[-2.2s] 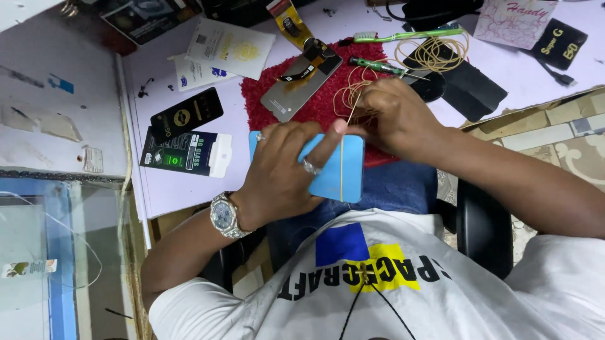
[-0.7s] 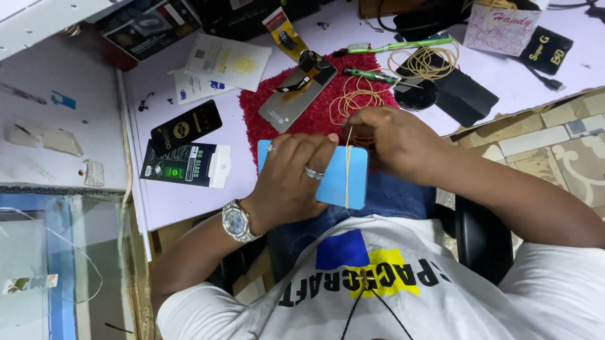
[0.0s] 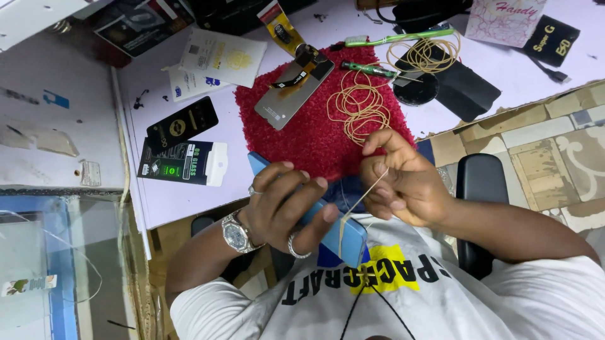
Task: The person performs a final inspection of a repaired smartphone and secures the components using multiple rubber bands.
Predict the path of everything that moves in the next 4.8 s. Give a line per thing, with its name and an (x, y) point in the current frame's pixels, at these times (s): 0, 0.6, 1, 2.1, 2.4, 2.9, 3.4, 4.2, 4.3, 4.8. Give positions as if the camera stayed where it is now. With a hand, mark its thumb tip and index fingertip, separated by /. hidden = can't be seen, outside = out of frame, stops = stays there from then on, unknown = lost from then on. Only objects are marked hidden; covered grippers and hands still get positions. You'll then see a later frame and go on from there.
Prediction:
light blue smartphone: (308, 208) (289, 152) (319, 160) (314, 170) (316, 172) (304, 153) (292, 138) (295, 140) (305, 146) (330, 104)
tan rubber band: (350, 215) (322, 152) (341, 162) (355, 174) (363, 176) (351, 149) (342, 129) (351, 144) (361, 159) (336, 162)
left hand: (326, 204)/(335, 211) (314, 162)/(291, 114) (333, 182)/(335, 138) (325, 165)/(346, 135) (325, 171)/(348, 137) (328, 149)/(328, 111) (330, 130)/(307, 93) (322, 132)/(325, 107) (329, 145)/(343, 124) (290, 139)/(280, 102)
right hand: (377, 174)/(362, 149) (350, 184)/(364, 125) (363, 259)/(325, 194) (359, 113)/(348, 143) (372, 109)/(363, 148) (379, 125)/(358, 110) (350, 159)/(349, 106) (352, 162)/(355, 97) (343, 167)/(335, 104) (339, 147)/(341, 112)

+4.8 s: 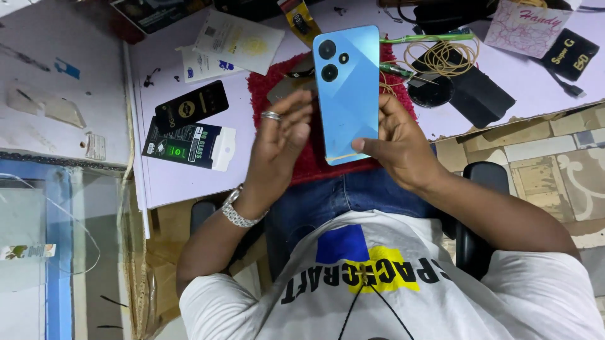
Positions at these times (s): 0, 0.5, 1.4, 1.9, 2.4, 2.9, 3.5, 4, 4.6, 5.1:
light blue smartphone: (348, 96) (340, 130) (343, 136) (342, 136) (323, 136) (289, 127) (294, 130) (304, 142) (305, 159) (295, 164)
tan rubber band: (348, 156) (317, 173) (319, 179) (296, 165) (271, 149) (235, 141) (239, 141) (248, 148) (237, 147) (251, 146)
tan rubber band: hidden hidden hidden hidden hidden hidden (436, 72) (364, 129) (343, 154) (324, 147)
left hand: (306, 128)/(297, 90) (321, 136)/(320, 118) (329, 137)/(322, 123) (358, 144)/(358, 116) (337, 131)/(363, 119) (321, 117)/(299, 101) (315, 116)/(336, 120) (348, 139)/(352, 136) (331, 159)/(344, 163) (302, 163)/(294, 138)
right hand: (352, 141)/(357, 106) (350, 149)/(357, 108) (356, 143)/(362, 124) (355, 140)/(363, 136) (357, 135)/(354, 131) (398, 93)/(401, 83) (438, 66)/(436, 60) (358, 168)/(428, 54) (352, 131)/(352, 123) (394, 126)/(384, 127)

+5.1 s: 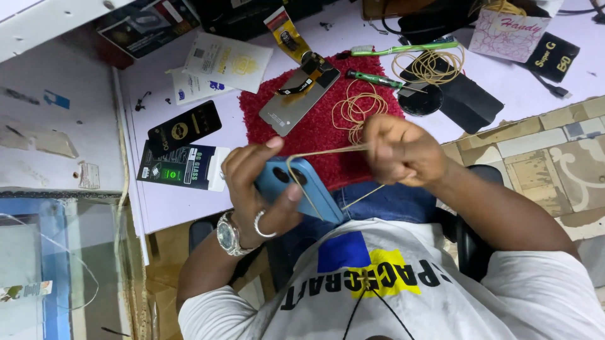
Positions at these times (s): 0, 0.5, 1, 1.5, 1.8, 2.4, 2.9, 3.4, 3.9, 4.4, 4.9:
light blue smartphone: (288, 187) (261, 130) (325, 181) (319, 177) (320, 180) (316, 180) (315, 181) (307, 198) (291, 183) (295, 141) (321, 177)
tan rubber band: (244, 171) (257, 169) (269, 166) (262, 163) (263, 164) (258, 166) (256, 165) (245, 171) (254, 167) (262, 165) (269, 162)
tan rubber band: (317, 165) (316, 138) (371, 163) (356, 156) (360, 159) (356, 160) (354, 161) (342, 181) (316, 172) (338, 141) (354, 168)
left hand: (296, 186)/(285, 162) (275, 135)/(263, 113) (343, 176)/(364, 180) (340, 170)/(359, 178) (343, 172)/(361, 178) (341, 176)/(359, 181) (344, 178)/(362, 183) (342, 202)/(328, 181) (307, 178)/(300, 161) (307, 152)/(319, 123) (348, 177)/(361, 175)
right hand: (385, 140)/(375, 142) (349, 181)/(334, 137) (359, 162)/(349, 149) (347, 138)/(366, 130) (347, 139)/(361, 132) (345, 143)/(351, 135) (353, 156)/(342, 136) (380, 133)/(392, 136) (369, 159)/(376, 184) (354, 166)/(344, 144) (357, 157)/(358, 144)

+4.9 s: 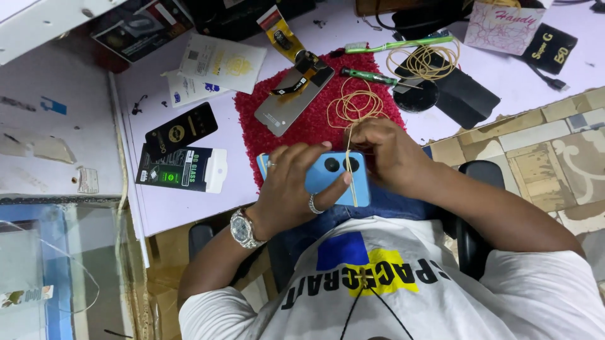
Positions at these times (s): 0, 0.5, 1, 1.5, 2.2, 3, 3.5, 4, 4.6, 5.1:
light blue smartphone: (315, 178) (305, 208) (297, 182) (323, 182) (342, 196) (325, 195) (308, 165) (300, 155) (317, 146) (330, 178)
tan rubber band: (262, 164) hidden hidden hidden hidden (273, 183) (256, 171) (250, 171) (321, 191) (375, 205)
tan rubber band: (349, 167) (339, 202) (327, 185) (352, 180) (360, 198) (371, 195) (346, 158) (332, 142) (338, 124) (296, 144)
left hand: (342, 177)/(353, 176) (331, 189)/(317, 164) (313, 170)/(313, 161) (338, 201)/(348, 170) (348, 217)/(367, 188) (351, 186)/(365, 191) (327, 161)/(342, 151) (313, 154)/(329, 139) (335, 173)/(315, 123) (327, 193)/(333, 177)
right hand: (352, 157)/(352, 143) (375, 154)/(382, 126) (365, 215)/(328, 145) (390, 242)/(339, 183) (379, 207)/(374, 103) (369, 139)/(367, 171) (372, 153)/(353, 127) (349, 166)/(342, 132) (347, 140)/(343, 107) (319, 128)/(314, 122)

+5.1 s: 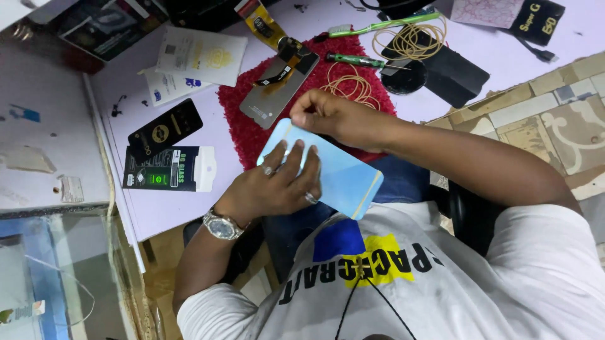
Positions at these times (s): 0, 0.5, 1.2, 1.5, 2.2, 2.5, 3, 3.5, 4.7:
light blue smartphone: (320, 169) (313, 160) (291, 138) (286, 136) (292, 142) (289, 140) (285, 144) (272, 196) (293, 146)
tan rubber band: (367, 194) (352, 158) (320, 111) (313, 105) (330, 117) (325, 116) (318, 118) (309, 190) hidden
tan rubber band: hidden hidden hidden (383, 42) (312, 123) (303, 140) (299, 141) (292, 153) (316, 141)
left hand: (317, 185)/(322, 168) (313, 176)/(305, 136) (304, 170)/(279, 120) (300, 165)/(276, 125) (309, 170)/(282, 117) (302, 168)/(276, 114) (295, 176)/(274, 111) (304, 233)/(249, 162) (302, 170)/(295, 118)
right hand: (305, 118)/(300, 112) (326, 131)/(317, 126) outside (381, 16)/(379, 9) (315, 175)/(328, 38) (309, 185)/(318, 56) (313, 162)/(309, 129) (335, 85)/(328, 90) (319, 138)/(289, 145)

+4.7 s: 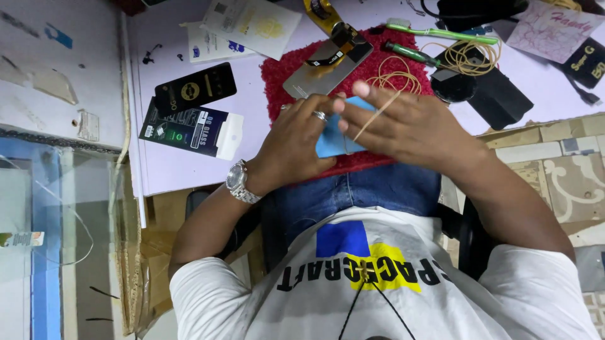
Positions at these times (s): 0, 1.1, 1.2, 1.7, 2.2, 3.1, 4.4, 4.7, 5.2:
light blue smartphone: (331, 130) (320, 131) (316, 127) (286, 108) (316, 108) (341, 161) (328, 120) (347, 160) (357, 180)
tan rubber band: hidden (357, 123) (349, 113) (312, 84) (350, 83) (387, 164) (362, 88) (392, 159) (405, 177)
tan rubber band: (364, 127) (324, 134) (322, 130) (306, 141) (330, 124) (344, 164) (349, 129) (363, 153) (367, 175)
left hand: (333, 156)/(340, 102) (343, 166)/(314, 97) (340, 166)/(313, 96) (295, 152)/(277, 75) (326, 143)/(313, 89) (355, 177)/(344, 127) (329, 160)/(329, 108) (344, 186)/(356, 127) (350, 209)/(365, 146)
right hand: (367, 126)/(337, 126) (388, 90)/(390, 71) (398, 90)/(392, 73) (366, 167)/(347, 160) (372, 188)/(332, 138) (365, 130)/(387, 109) (433, 198)/(361, 115) (397, 145)/(366, 120) (371, 171)/(450, 77)

